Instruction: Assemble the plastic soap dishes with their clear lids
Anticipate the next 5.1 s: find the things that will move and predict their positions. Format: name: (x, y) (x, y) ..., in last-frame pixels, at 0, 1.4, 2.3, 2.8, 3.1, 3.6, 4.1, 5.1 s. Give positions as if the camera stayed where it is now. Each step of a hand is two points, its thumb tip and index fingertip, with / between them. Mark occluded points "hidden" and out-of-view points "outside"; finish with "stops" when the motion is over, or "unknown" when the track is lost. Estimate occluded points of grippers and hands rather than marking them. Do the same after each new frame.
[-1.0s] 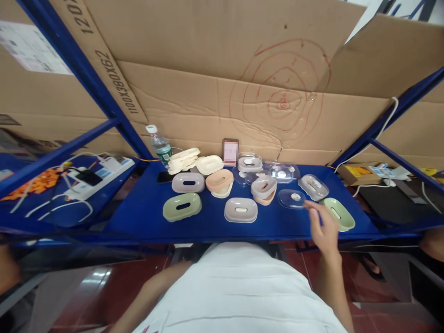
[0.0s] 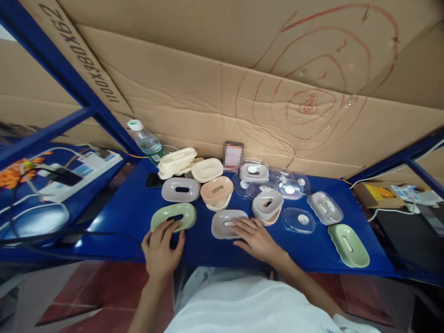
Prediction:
gray soap dish: (230, 224) (231, 217) (233, 217) (247, 232) (348, 192) (338, 194) stops
clear plastic lid: hidden (233, 212) (235, 213) (250, 229) (350, 189) (339, 192) stops
lavender soap dish: (267, 203) (267, 203) (267, 203) (267, 203) (267, 203) (267, 203) (254, 203) (272, 204)
peach soap dish: (269, 219) (269, 219) (269, 219) (269, 219) (269, 219) (269, 219) (269, 219) (229, 219)
left hand: (180, 231)/(179, 223) (223, 226)/(229, 211) (225, 226)/(229, 219) (222, 231)/(227, 216) (226, 228)/(231, 223) (226, 220)/(232, 219) (239, 236)/(247, 230) (217, 232)/(222, 222)
right hand: (236, 241)/(229, 228) (240, 226)/(234, 213) (248, 226)/(233, 219) (260, 246)/(254, 232) (347, 199)/(359, 191) (299, 203)/(293, 191) (248, 216)/(242, 212) (233, 238)/(227, 230)

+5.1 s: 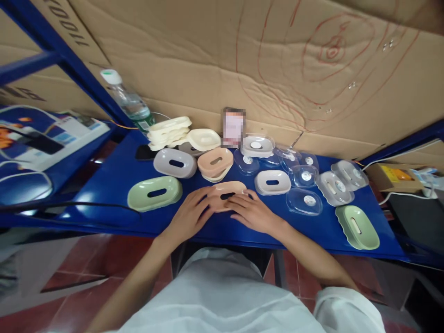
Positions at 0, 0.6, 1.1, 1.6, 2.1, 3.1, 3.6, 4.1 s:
peach soap dish: (228, 195) (231, 203) (217, 196) (224, 179) (226, 179) (223, 191) stops
cream soap dish tray: (217, 177) (205, 192) (216, 205) hidden hidden hidden hidden hidden
left hand: (213, 206)/(219, 197) (202, 210)/(200, 205) (207, 207)/(217, 194) (220, 191)/(223, 185) (212, 181)/(217, 179) (208, 181)/(220, 176) (211, 178)/(220, 173) (221, 174)/(227, 166)
right hand: (231, 214)/(225, 205) (241, 205)/(232, 201) (227, 210)/(219, 204) (234, 203)/(224, 194) (239, 201)/(227, 192) (231, 211)/(225, 193) (233, 209)/(228, 190) (275, 165)/(276, 162)

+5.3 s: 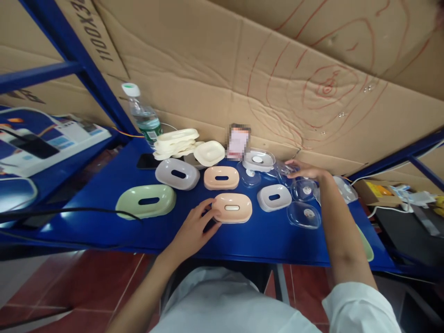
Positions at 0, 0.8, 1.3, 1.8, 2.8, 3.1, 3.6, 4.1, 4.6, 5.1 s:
lavender soap dish: (274, 197) (274, 197) (274, 197) (274, 197) (274, 197) (274, 197) (274, 197) (274, 197) (273, 193) (248, 202)
peach soap dish: (232, 207) (240, 198) (233, 197) (232, 197) (236, 199) (238, 197) (377, 214) (370, 215) (363, 217) (363, 217)
clear plastic lid: (288, 170) (246, 193) (236, 194) (235, 195) (238, 197) (240, 195) (379, 211) (372, 213) (364, 215) (364, 215)
left hand: (217, 222)/(220, 217) (229, 208)/(238, 188) (227, 208)/(233, 189) (228, 212)/(232, 194) (230, 209)/(234, 196) (228, 207)/(232, 186) (227, 211)/(236, 198) (226, 205)/(234, 194) (220, 194)/(225, 190) (219, 193)/(227, 189)
right hand: (286, 177)/(283, 164) (248, 209)/(247, 186) (236, 215)/(235, 187) (237, 215)/(229, 195) (242, 214)/(237, 192) (240, 212)/(239, 189) (367, 211)/(391, 214) unknown

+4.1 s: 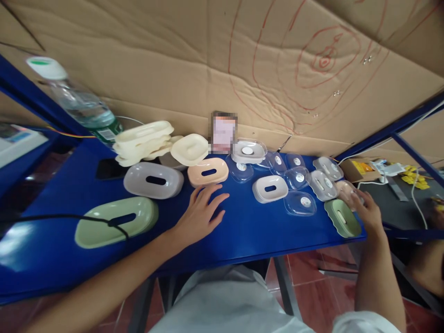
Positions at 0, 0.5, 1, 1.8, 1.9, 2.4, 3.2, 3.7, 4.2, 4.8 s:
lavender soap dish: (270, 189) (269, 188) (244, 200) (245, 199) (246, 197) (229, 210) (227, 210) (228, 212) (224, 220) (276, 193)
cream soap dish tray: (189, 149) (189, 149) (189, 149) (201, 160) (201, 187) (224, 218) hidden hidden hidden hidden
clear plastic lid: (241, 170) (241, 170) (241, 170) (241, 170) (241, 170) (241, 170) (242, 170) (252, 177) (224, 212) (277, 188)
left hand: (220, 207)/(227, 194) (211, 196)/(216, 191) (210, 196)/(218, 189) (196, 183)/(198, 176) (198, 210)/(201, 202) (218, 225)/(213, 200) (217, 226)/(215, 210) (220, 229)/(216, 212) (223, 232)/(211, 200) (215, 225)/(215, 207)

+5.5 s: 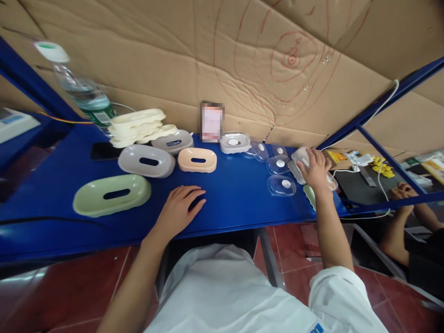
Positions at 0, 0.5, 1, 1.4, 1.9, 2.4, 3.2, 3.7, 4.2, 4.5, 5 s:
peach soap dish: (197, 160) (197, 160) (197, 160) (197, 160) (197, 160) (197, 160) (192, 198) (204, 208) (211, 205) stops
clear plastic lid: (234, 142) (234, 142) (235, 146) (229, 165) (222, 180) (227, 180) (234, 179) (234, 179) (234, 184) (237, 184) (210, 205)
lavender soap dish: (234, 144) (234, 144) (237, 150) (237, 157) stops
cream soap dish tray: (137, 117) (137, 117) (137, 117) (137, 117) (140, 117) (175, 155) (193, 213) hidden hidden hidden hidden
left hand: (204, 199)/(206, 194) (204, 199)/(206, 193) (204, 201)/(206, 195) (194, 194)/(196, 188) (154, 142)/(135, 118) (175, 175)/(172, 168) (187, 215)/(179, 192) (194, 224)/(202, 208) (201, 220)/(205, 204) (204, 224)/(194, 189) (205, 223)/(198, 192)
right hand: (298, 161)/(304, 152) (259, 190)/(259, 175) (235, 165)/(231, 154) (229, 174)/(223, 171) (218, 189)/(223, 188) (213, 196)/(207, 185) (207, 204)/(196, 204) (246, 192)/(237, 189) (243, 194)/(242, 181) (240, 197)/(241, 182) (220, 224)/(208, 213)

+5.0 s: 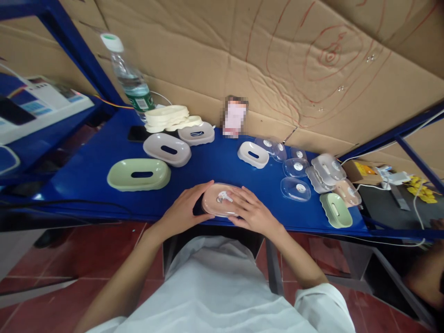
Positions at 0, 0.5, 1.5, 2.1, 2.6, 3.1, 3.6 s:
peach soap dish: (222, 201) (222, 200) (222, 200) (223, 200) (223, 200) (234, 197) (353, 212)
clear plastic lid: (223, 197) (223, 200) (223, 200) (224, 201) (227, 200) (240, 195) (361, 212)
left hand: (215, 214)/(212, 183) (216, 214)/(214, 185) (215, 214)/(214, 186) (216, 217)/(214, 187) (218, 215)/(216, 185) (214, 202)/(213, 173) (242, 168)/(249, 151)
right hand: (229, 218)/(220, 205) (229, 217)/(220, 205) (228, 217)/(221, 206) (227, 219)/(221, 207) (228, 219)/(222, 207) (241, 215)/(239, 199) (347, 221)/(366, 215)

